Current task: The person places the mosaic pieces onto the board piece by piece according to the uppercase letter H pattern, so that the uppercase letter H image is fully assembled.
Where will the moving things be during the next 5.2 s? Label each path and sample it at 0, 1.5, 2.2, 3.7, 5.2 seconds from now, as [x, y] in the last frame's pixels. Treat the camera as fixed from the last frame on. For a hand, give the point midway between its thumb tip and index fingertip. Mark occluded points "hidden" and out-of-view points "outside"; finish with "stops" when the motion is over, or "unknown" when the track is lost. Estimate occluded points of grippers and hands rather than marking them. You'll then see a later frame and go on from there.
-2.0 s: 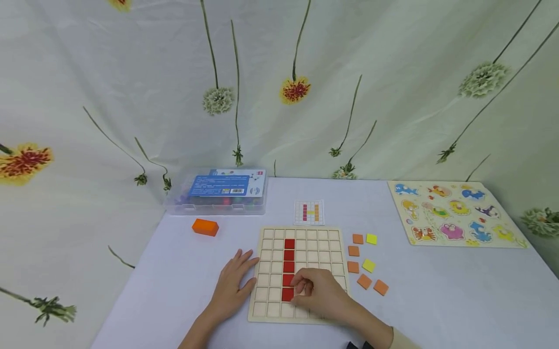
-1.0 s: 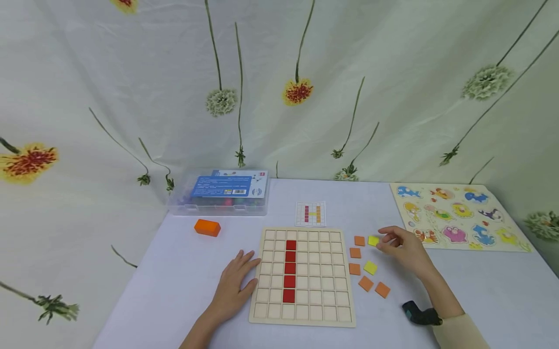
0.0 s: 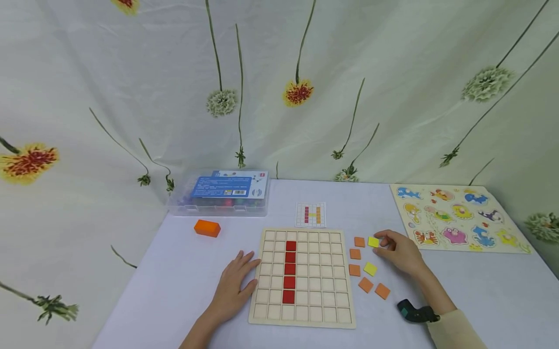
yellow square tile: [374, 242] [363, 237] [316, 254] [302, 270] [302, 270]
right hand: [363, 243] [353, 238] [307, 255] [293, 271] [362, 259]

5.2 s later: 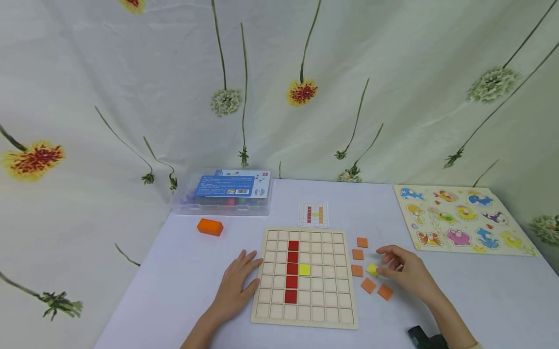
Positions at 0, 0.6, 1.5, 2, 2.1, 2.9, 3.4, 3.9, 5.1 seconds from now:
yellow square tile: [372, 269] [373, 270] [373, 268] [379, 261] [378, 259] [343, 253] [323, 260] [317, 268] [317, 270]
right hand: [365, 260] [362, 269] [364, 270] [369, 264] [369, 263] [336, 255] [317, 262] [310, 268] [317, 260]

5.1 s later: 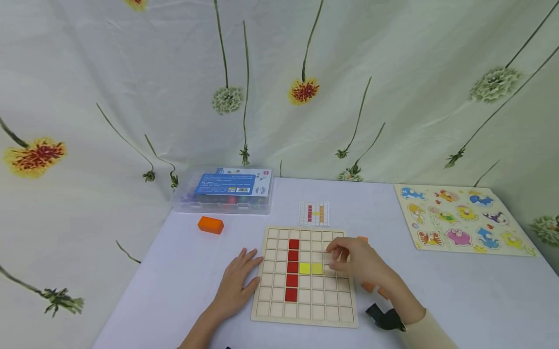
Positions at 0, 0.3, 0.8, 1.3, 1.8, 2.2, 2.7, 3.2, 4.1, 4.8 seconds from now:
orange square tile: [363, 239] [363, 239] [363, 239] [363, 239] [362, 241] [363, 241] [365, 237] [364, 233] [338, 233] [329, 245]
right hand: [317, 258] [344, 238] [358, 230] [355, 238] [354, 241] [355, 242] [356, 237] [356, 233] [329, 232] [319, 245]

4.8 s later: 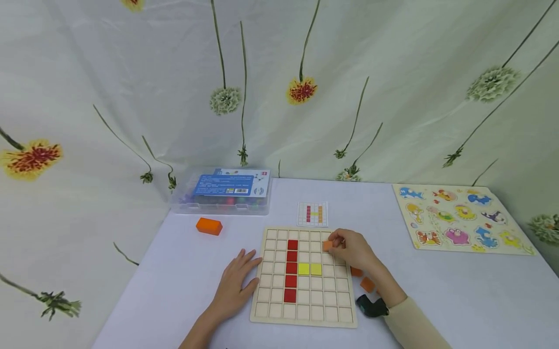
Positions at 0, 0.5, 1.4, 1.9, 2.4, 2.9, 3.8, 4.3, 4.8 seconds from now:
orange square tile: [357, 254] [357, 254] [357, 254] [357, 254] [357, 254] [357, 253] [343, 243] [330, 253] [328, 258]
right hand: [318, 245] [317, 246] [358, 234] [352, 247] [348, 254] [349, 253] [334, 244] [320, 255] [319, 259]

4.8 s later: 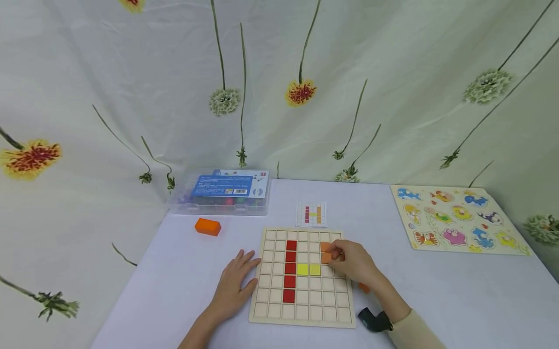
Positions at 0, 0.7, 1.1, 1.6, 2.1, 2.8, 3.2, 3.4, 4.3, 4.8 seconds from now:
orange square tile: [355, 270] [355, 270] [355, 270] [355, 270] [354, 269] [354, 269] [360, 262] [358, 259] [330, 268] [327, 269]
right hand: [318, 260] [340, 245] [352, 253] [346, 265] [344, 268] [345, 269] [350, 264] [349, 261] [320, 270] [318, 273]

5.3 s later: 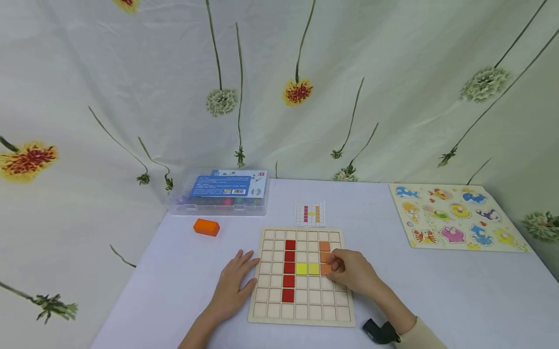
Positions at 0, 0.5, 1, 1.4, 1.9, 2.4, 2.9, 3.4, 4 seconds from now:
orange square tile: [365, 283] [365, 283] [365, 283] [365, 283] [365, 282] [365, 279] [370, 266] [348, 268] [330, 281]
right hand: [317, 272] [335, 259] [362, 271] [357, 277] [354, 283] [357, 280] [360, 268] [338, 269] [321, 283]

